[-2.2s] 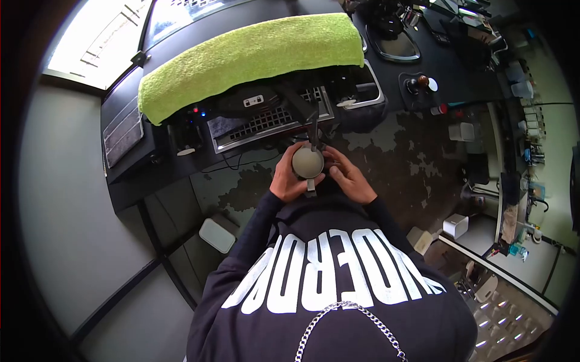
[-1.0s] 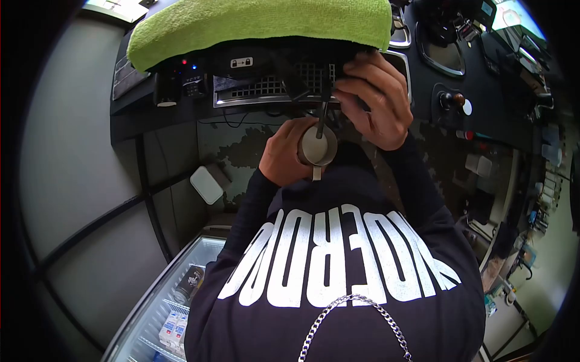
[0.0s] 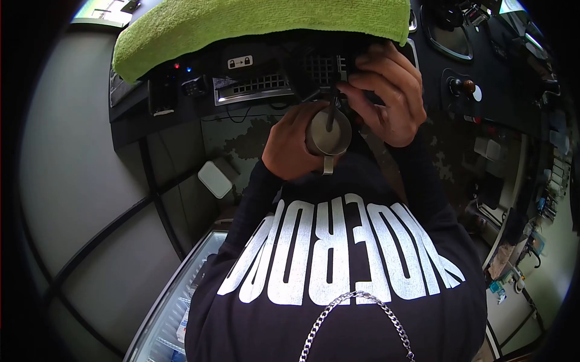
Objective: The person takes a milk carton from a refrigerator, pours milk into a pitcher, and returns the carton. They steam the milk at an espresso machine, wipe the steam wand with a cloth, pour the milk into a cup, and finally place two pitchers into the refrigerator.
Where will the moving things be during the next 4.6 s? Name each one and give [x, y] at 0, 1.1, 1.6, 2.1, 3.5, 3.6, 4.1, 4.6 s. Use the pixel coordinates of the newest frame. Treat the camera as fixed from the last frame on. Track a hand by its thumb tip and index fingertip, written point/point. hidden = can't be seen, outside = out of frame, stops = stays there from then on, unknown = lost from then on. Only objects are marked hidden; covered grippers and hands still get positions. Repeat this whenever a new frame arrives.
right hand: [338, 87]/[352, 73] [335, 104]/[340, 91] [331, 111]/[351, 105] stops

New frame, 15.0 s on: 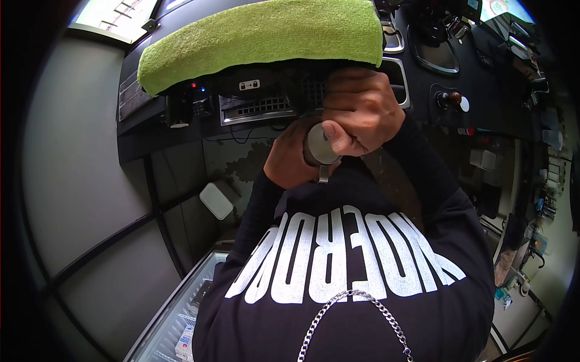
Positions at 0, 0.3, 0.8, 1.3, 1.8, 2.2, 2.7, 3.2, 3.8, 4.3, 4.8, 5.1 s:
pink cloth: hidden hidden hidden hidden hidden hidden hidden [384, 29] [375, 35] [371, 38] [402, 93] [411, 103]
right hand: [326, 121]/[342, 120] [326, 122]/[342, 120] [326, 121]/[342, 120] [327, 121]/[341, 120] [334, 121]/[334, 115] [348, 116]/[332, 97] [348, 115]/[338, 99] [410, 92]/[396, 78] [342, 53]/[340, 41] [384, 34]/[372, 28] [431, 98]/[411, 81] [454, 105]/[418, 86]

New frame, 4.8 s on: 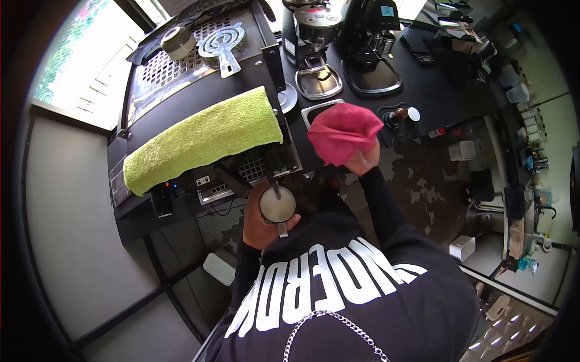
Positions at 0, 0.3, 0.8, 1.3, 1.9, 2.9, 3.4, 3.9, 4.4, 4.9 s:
steel milk pitcher: [277, 205] [277, 204] [279, 212] [269, 238] [266, 268] [284, 306] [251, 309] [277, 312] [260, 291] [250, 285]
pink cloth: [344, 133] [351, 140] [289, 178] [276, 194] [289, 202] [353, 221] [272, 185] [299, 224] [342, 187] [304, 83]
steam wand: [274, 185] [274, 185] [274, 185] [271, 174] [284, 192] [299, 212] [273, 185] [283, 187] stops
left hand: [297, 219]/[270, 183] [294, 218]/[271, 183] [298, 226]/[273, 194] [287, 248]/[262, 225] [286, 271]/[258, 255] [308, 303]/[275, 289] [275, 305]/[240, 292] [302, 310]/[266, 295] [287, 289]/[249, 273] [272, 280]/[232, 269]
right hand: [373, 126]/[350, 118] [394, 124]/[352, 123] [302, 160]/[286, 152] [276, 185]/[267, 188] [297, 187]/[283, 200] [372, 216]/[358, 212] [281, 183]/[268, 183] [310, 216]/[296, 220] [363, 177]/[340, 174] [303, 68]/[291, 76]

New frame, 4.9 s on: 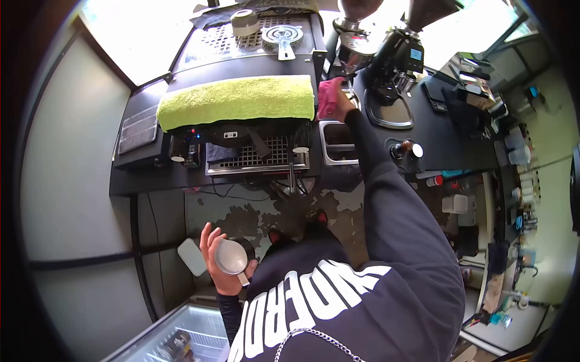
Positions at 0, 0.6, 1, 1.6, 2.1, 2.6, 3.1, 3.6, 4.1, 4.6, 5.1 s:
steel milk pitcher: [233, 256] [241, 238] [254, 230] [388, 220] [476, 218] [502, 212] [510, 206] [517, 204] [517, 197] [514, 195] [510, 196]
pink cloth: [329, 99] hidden hidden [307, 99] [307, 99] hidden hidden hidden hidden hidden hidden
left hand: [257, 258]/[222, 234] [263, 239]/[229, 217] [275, 238]/[251, 206] [387, 231]/[381, 198] [465, 228]/[473, 204] [503, 221]/[512, 204] [516, 214]/[524, 205] [524, 213]/[529, 202] [525, 203]/[529, 195] [523, 199]/[528, 194] [516, 201]/[521, 197]
right hand: [333, 84]/[321, 89] [304, 168]/[321, 178] [295, 152]/[302, 153] [401, 249]/[401, 235] [481, 234]/[479, 231] [504, 221]/[500, 222] [511, 213]/[510, 213] [518, 209]/[517, 210] [518, 202]/[517, 203] [516, 200]/[515, 201] [511, 201]/[509, 202]

